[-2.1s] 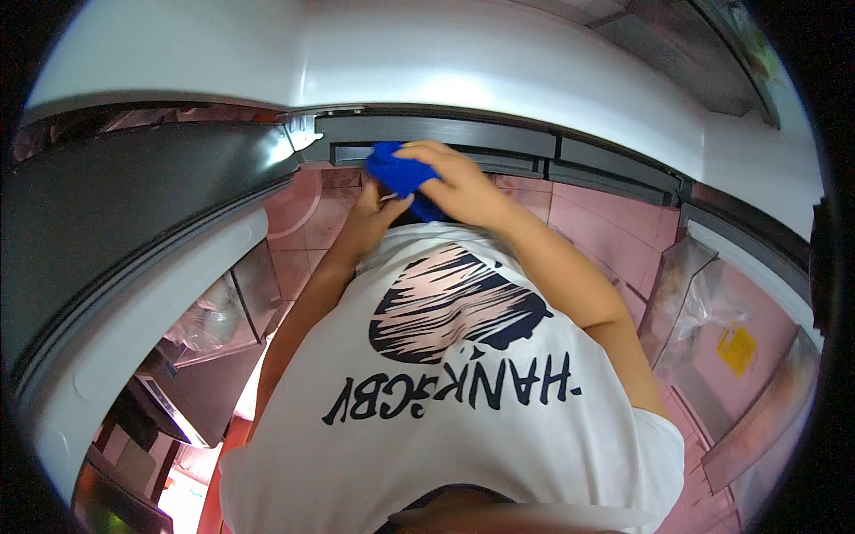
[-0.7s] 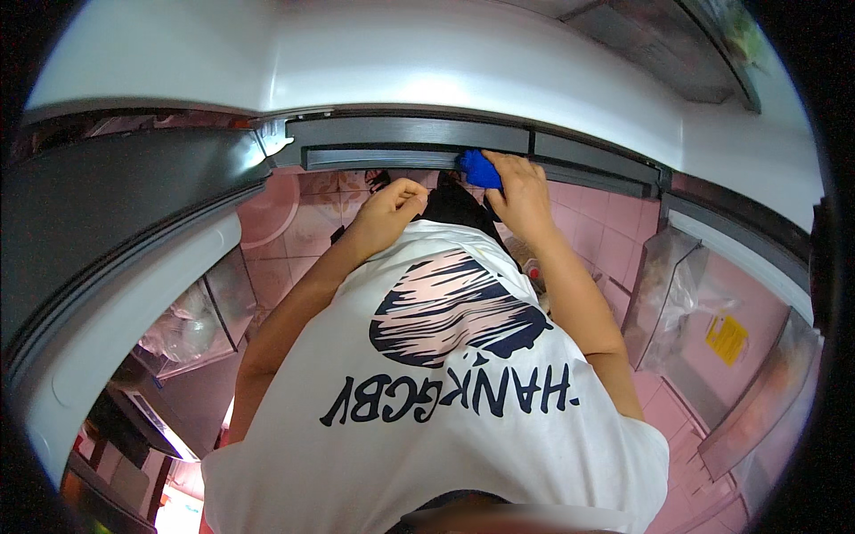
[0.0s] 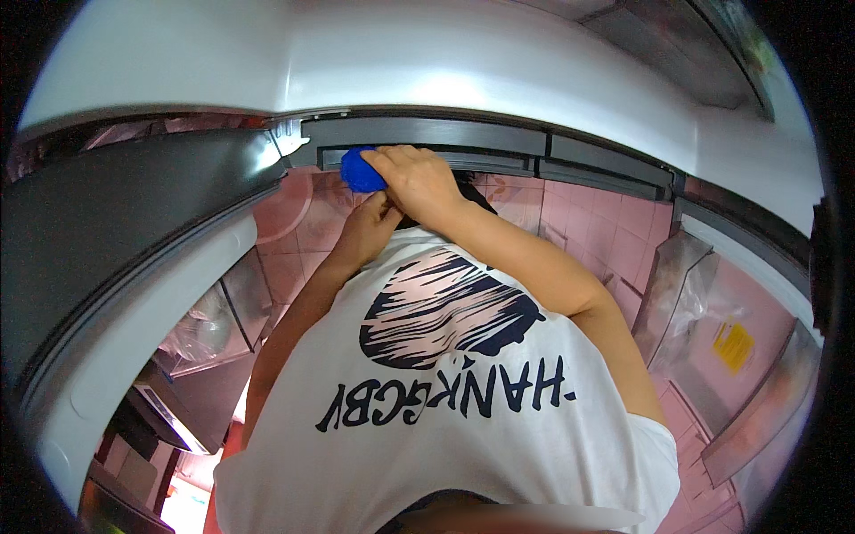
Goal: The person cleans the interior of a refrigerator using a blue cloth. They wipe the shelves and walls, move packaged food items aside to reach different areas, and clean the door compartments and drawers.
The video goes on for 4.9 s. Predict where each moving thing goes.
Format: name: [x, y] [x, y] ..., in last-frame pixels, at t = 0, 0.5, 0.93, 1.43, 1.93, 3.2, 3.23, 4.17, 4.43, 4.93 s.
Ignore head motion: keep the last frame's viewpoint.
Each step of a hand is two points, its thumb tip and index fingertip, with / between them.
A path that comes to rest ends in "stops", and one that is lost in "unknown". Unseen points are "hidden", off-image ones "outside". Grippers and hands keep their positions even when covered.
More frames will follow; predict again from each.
blue cleaning cloth: [366, 170] [480, 171] [465, 170] [402, 168] [343, 180] [349, 175] [345, 176] [340, 148] [454, 141] [589, 186]
right hand: [394, 181]/[375, 157] [487, 178]/[486, 159] [488, 179]/[472, 156] [424, 178]/[411, 150] [361, 187]/[333, 174] [377, 174]/[346, 153] [371, 178]/[338, 159] [352, 169]/[320, 152] [475, 165]/[448, 132] [599, 200]/[605, 168]

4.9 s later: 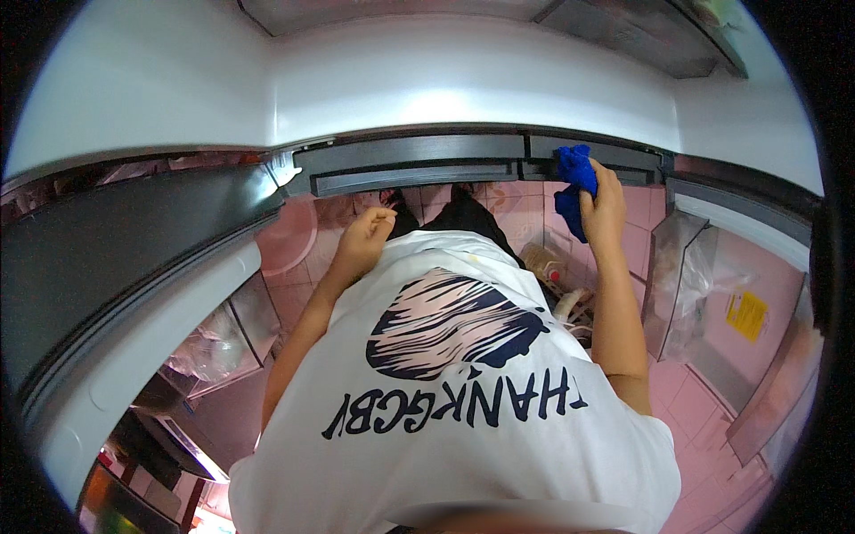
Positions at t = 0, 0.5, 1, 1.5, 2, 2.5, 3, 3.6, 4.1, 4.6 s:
blue cleaning cloth: [574, 180] [433, 190] [416, 193] [456, 191] [370, 197] [514, 155] [561, 112] [565, 164] [564, 182] [633, 208]
clear fridge drawer with silver handle: [640, 32] [640, 32] [640, 32] [640, 32] [640, 32] [640, 32] [640, 32] [647, 51] [645, 96] [644, 98]
left hand: [390, 221]/[391, 217] [393, 225]/[395, 221] [383, 223]/[384, 222] [387, 217]/[389, 214] [377, 219]/[370, 218] [452, 160]/[454, 156] [586, 6]/[568, 1] [641, 27]/[628, 24] [640, 163]/[632, 152] [632, 165]/[627, 157]
right hand: [586, 193]/[587, 160] [445, 203]/[428, 177] [434, 199]/[420, 175] [472, 199]/[456, 170] [390, 204]/[362, 176] [521, 170]/[520, 129] [590, 112]/[584, 102] [586, 153]/[574, 139] [589, 174]/[574, 164] [644, 208]/[648, 186]

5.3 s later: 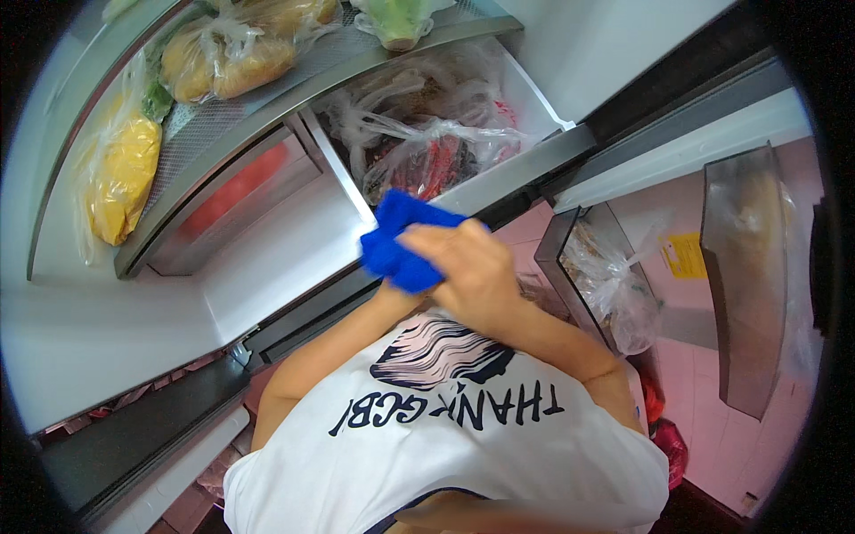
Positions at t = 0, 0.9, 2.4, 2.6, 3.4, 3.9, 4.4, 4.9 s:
blue cleaning cloth: [406, 240] [528, 168] [526, 189] stops
left hand: [440, 259]/[444, 241] [439, 255]/[448, 246] [392, 272]/[375, 232] [394, 274]/[373, 236] [391, 271]/[368, 252] stops
right hand: [427, 273]/[412, 235] [540, 190]/[539, 152] [543, 187]/[542, 158] stops

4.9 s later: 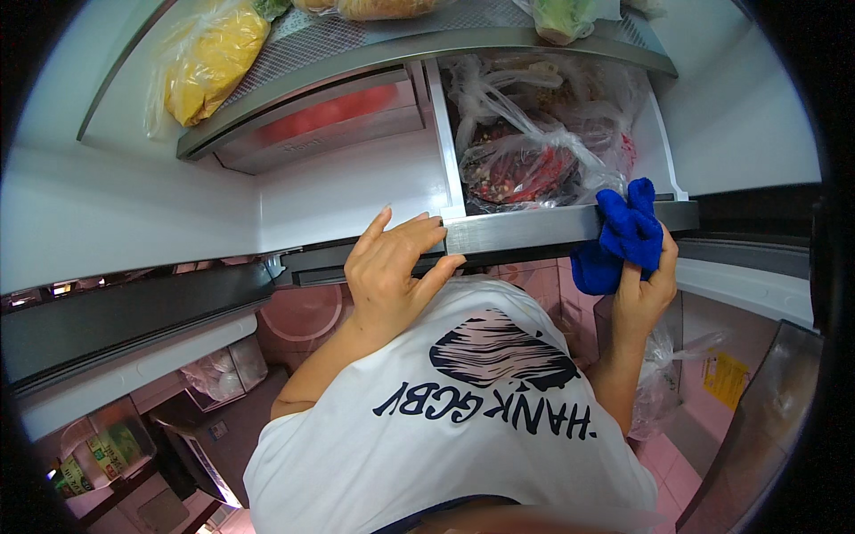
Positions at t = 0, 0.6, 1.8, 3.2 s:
clear fridge drawer with silver handle: [556, 163] [556, 163] [555, 162] [570, 173]
left hand: [459, 257]/[440, 234] [458, 257]/[439, 233] [458, 257]/[437, 236] [468, 283]/[494, 253]

